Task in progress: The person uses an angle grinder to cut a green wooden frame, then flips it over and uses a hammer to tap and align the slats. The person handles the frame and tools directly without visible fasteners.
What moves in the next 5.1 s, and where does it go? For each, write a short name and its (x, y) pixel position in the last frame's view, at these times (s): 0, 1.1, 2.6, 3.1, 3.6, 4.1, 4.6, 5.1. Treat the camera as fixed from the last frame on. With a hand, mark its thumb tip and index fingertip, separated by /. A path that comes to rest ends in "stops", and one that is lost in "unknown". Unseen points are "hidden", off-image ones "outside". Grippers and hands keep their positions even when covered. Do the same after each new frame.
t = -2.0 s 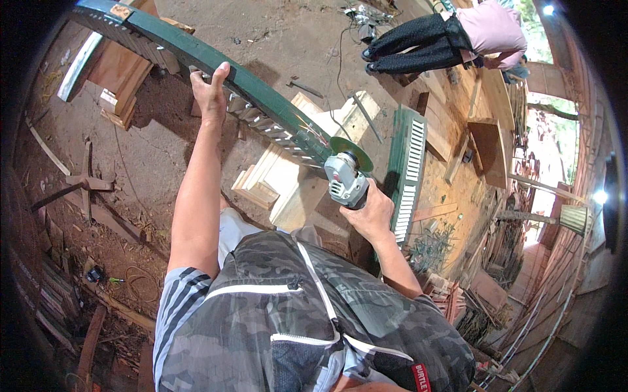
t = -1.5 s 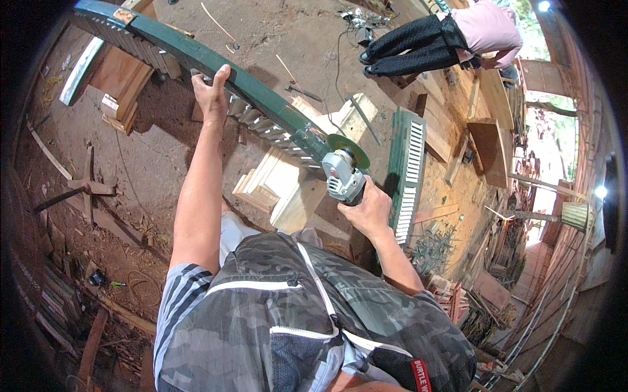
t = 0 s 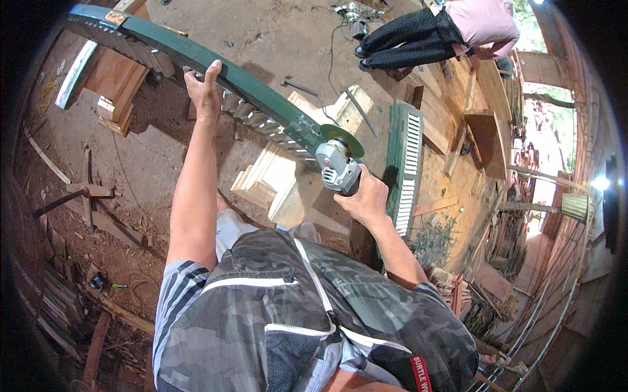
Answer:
gray angle grinder with green disc: (341, 167) (340, 167) (352, 174) (345, 171) stops

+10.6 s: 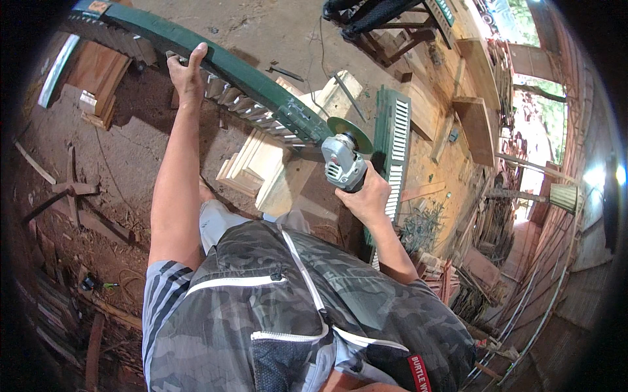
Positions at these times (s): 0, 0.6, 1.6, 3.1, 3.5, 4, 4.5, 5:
gray angle grinder with green disc: (344, 162) (333, 155) (331, 151) stops
right hand: (340, 186)/(358, 164) (331, 182)/(348, 156) (328, 179)/(344, 153) stops

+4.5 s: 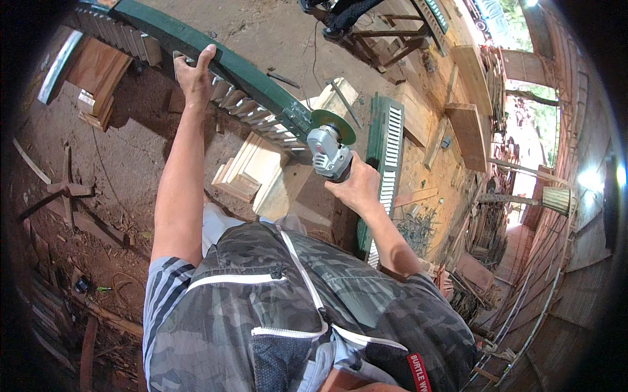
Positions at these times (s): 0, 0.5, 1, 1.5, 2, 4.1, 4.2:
gray angle grinder with green disc: (331, 153) (329, 152) (364, 166) (346, 169) (331, 165) (328, 161) (328, 161)
left hand: (212, 47)/(193, 52) (211, 47)/(195, 52) (204, 50)/(189, 55) (197, 52)/(182, 57) (201, 52)/(185, 56) (207, 52)/(190, 55) (207, 53)/(190, 57)
right hand: (329, 181)/(346, 158) (327, 180)/(345, 156) (353, 192)/(372, 171) (341, 195)/(359, 171) (329, 192)/(346, 165) stops

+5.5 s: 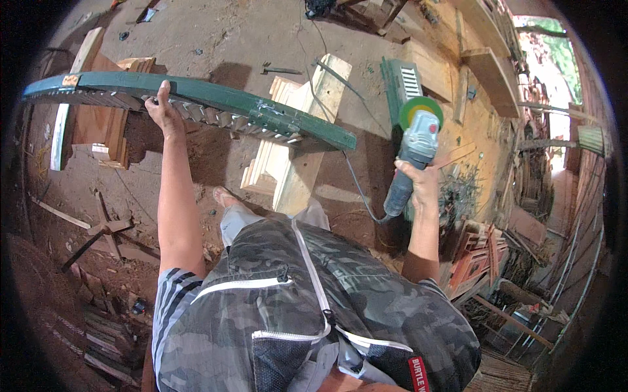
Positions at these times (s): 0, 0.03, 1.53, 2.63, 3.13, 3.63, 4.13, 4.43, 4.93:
green louvered wooden shutter: (159, 100) (159, 101) (157, 96) (156, 98) (152, 102) (152, 95) (147, 103) (139, 94) (139, 94)
gray angle grinder with green disc: (414, 155) (415, 157) (475, 196) (505, 223) (458, 211) (431, 223) (425, 206) (449, 128) outside
left hand: (160, 84)/(160, 88) (158, 86)/(159, 90) (157, 79)/(160, 85) (158, 76)/(163, 78) (152, 73)/(156, 75) (172, 54)/(161, 71) (179, 82)/(160, 86) (211, 200)/(210, 202) (199, 199)/(200, 202)
right hand: (398, 162)/(405, 150) (401, 163)/(407, 153) (486, 190)/(480, 187) (518, 222)/(513, 218) (469, 205)/(465, 203) (439, 218)/(437, 215) (430, 200)/(430, 198) (437, 125)/(452, 124) (293, 8)/(302, 1)

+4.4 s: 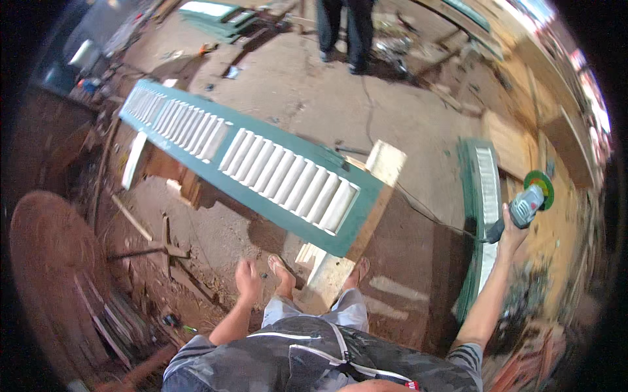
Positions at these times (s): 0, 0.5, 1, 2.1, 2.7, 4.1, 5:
gray angle grinder with green disc: (520, 209) (362, 66) hidden (293, 232) (308, 238) hidden hidden
left hand: (253, 262)/(253, 264) (247, 259)/(248, 262) (294, 198)/(294, 200) (299, 244)/(291, 242) (305, 253)/(302, 246) (316, 271)/(318, 259) (306, 183)/(288, 182)
right hand: (507, 207)/(523, 203) (348, 76)/(357, 69) (308, 121)/(312, 124) (328, 144)/(332, 125) (330, 138)/(336, 119) (393, 356)/(392, 358) (479, 205)/(478, 207)

